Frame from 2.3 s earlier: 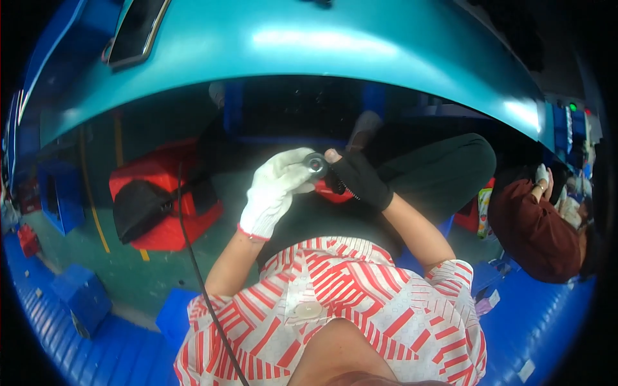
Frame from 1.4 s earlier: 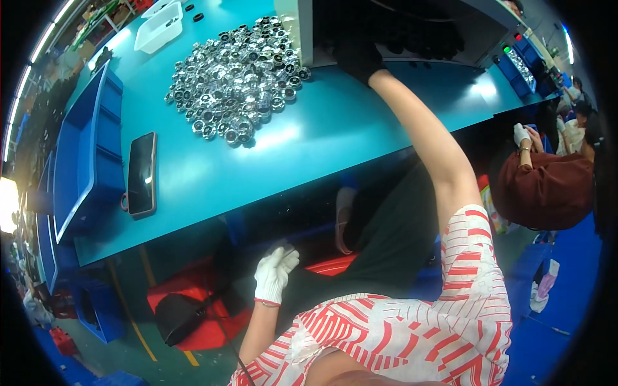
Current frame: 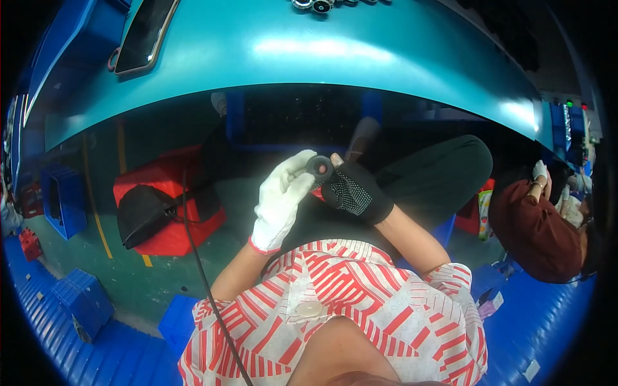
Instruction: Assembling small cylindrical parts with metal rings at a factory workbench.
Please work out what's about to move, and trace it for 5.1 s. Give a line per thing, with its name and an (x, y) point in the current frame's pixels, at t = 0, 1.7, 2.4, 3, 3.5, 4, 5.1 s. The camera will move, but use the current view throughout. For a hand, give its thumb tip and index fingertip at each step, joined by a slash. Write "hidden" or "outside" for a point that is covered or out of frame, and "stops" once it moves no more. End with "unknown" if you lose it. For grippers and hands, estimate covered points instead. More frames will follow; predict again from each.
black rubber tire ring: (321, 169) (307, 163) (312, 160) (311, 170) (310, 172) (312, 180) (313, 173)
chrome wheel hub: (322, 6) (328, 9) (318, 162) (314, 172) hidden hidden (313, 174)
left hand: (312, 179)/(308, 154) (297, 164)/(300, 149) (310, 168)/(309, 147) (320, 179)/(305, 147) (315, 175)/(307, 158) (311, 183)/(307, 171) (315, 175)/(312, 155)
right hand: (338, 153)/(321, 165) (331, 18)/outside (326, 171)/(327, 154) (322, 179)/(317, 159) (321, 181)/(319, 165) (319, 189)/(314, 173) (318, 189)/(316, 166)

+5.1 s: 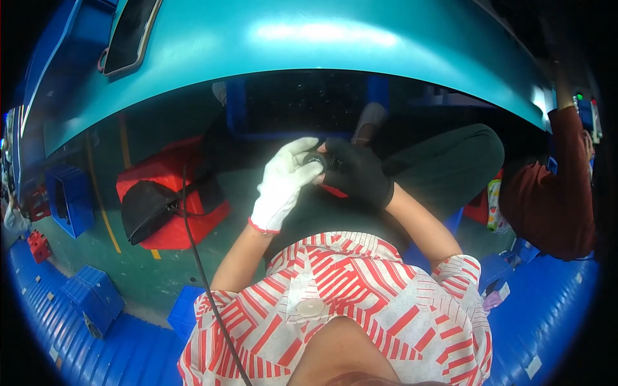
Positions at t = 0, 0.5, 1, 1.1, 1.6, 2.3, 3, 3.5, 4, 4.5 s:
black rubber tire ring: (315, 162) (311, 163) (309, 158) (310, 157) (322, 153) (318, 157) (318, 151) (292, 142) (296, 144) hidden
chrome wheel hub: (315, 163) hidden hidden hidden (322, 153) (318, 157) (317, 152) hidden hidden hidden
left hand: (318, 164)/(314, 144) (318, 166)/(314, 142) (319, 165)/(311, 139) (317, 164)/(312, 139) (313, 159)/(312, 136) (318, 158)/(316, 138) (314, 157)/(311, 139) (288, 143)/(295, 133) (290, 143)/(295, 135) (333, 182)/(316, 138)
right hand: (321, 179)/(318, 155) (320, 181)/(316, 155) (316, 176)/(316, 154) (314, 176)/(313, 149) (321, 169)/(323, 139) (321, 171)/(320, 145) (337, 140)/(332, 168) outside outside (342, 145)/(327, 156)

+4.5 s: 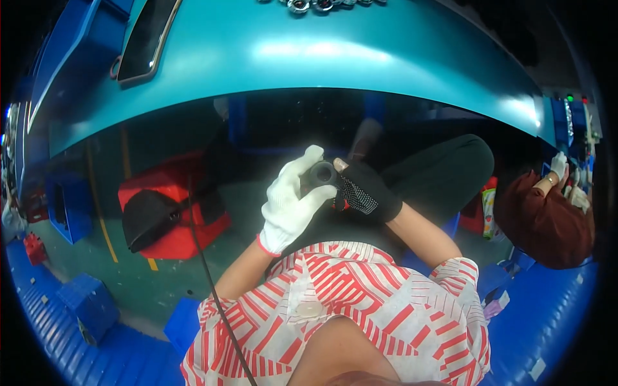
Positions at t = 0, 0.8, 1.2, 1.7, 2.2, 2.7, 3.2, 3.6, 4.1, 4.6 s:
black rubber tire ring: (323, 174) (313, 170) (315, 167) (312, 166) (309, 164) (307, 165) (310, 166) (316, 172) (314, 180) (314, 181)
chrome wheel hub: (323, 4) (323, 4) (323, 4) (323, 4) (349, 21) (371, 40) (323, 165) (322, 172) (316, 182) hidden
left hand: (331, 195)/(315, 154) (306, 179)/(304, 157) (309, 177)/(310, 157) (304, 168)/(308, 154) (300, 165)/(305, 152) (300, 167)/(303, 152) (307, 173)/(304, 150) (319, 187)/(311, 156) (323, 189)/(305, 152) (317, 183)/(311, 165)
right hand: (339, 160)/(325, 171) (321, 187)/(320, 152) (323, 185)/(322, 152) (341, 30)/(342, 12) (354, 31)/(354, 17) (378, 43)/(380, 27) (334, 179)/(327, 157) (331, 181)/(327, 165) (325, 183)/(319, 162) (325, 181)/(322, 172)

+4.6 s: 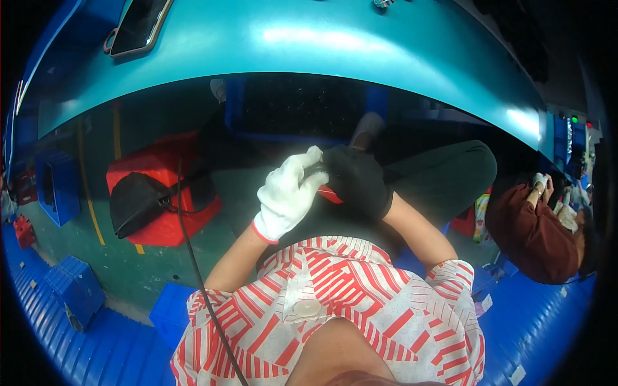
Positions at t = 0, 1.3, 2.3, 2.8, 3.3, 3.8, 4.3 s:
left hand: (319, 174)/(313, 154) (312, 173)/(304, 148) (316, 186)/(318, 153) (307, 173)/(305, 154) (314, 177)/(306, 154) (314, 169)/(299, 142) (314, 177)/(302, 147)
right hand: (327, 172)/(325, 162) (322, 178)/(320, 152) (321, 180)/(318, 175) (323, 181)/(321, 160) (321, 182)/(316, 163) (326, 171)/(321, 158) (319, 183)/(313, 159)

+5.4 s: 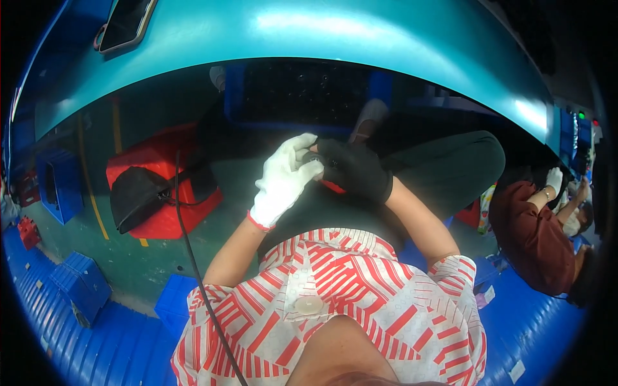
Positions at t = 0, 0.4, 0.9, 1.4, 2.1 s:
left hand: (320, 165)/(314, 138) (317, 162)/(311, 137) (308, 154)/(310, 137) stops
right hand: (322, 174)/(316, 151) (320, 173)/(321, 147) (323, 175)/(318, 147) (320, 169)/(315, 140) (325, 156)/(315, 143)

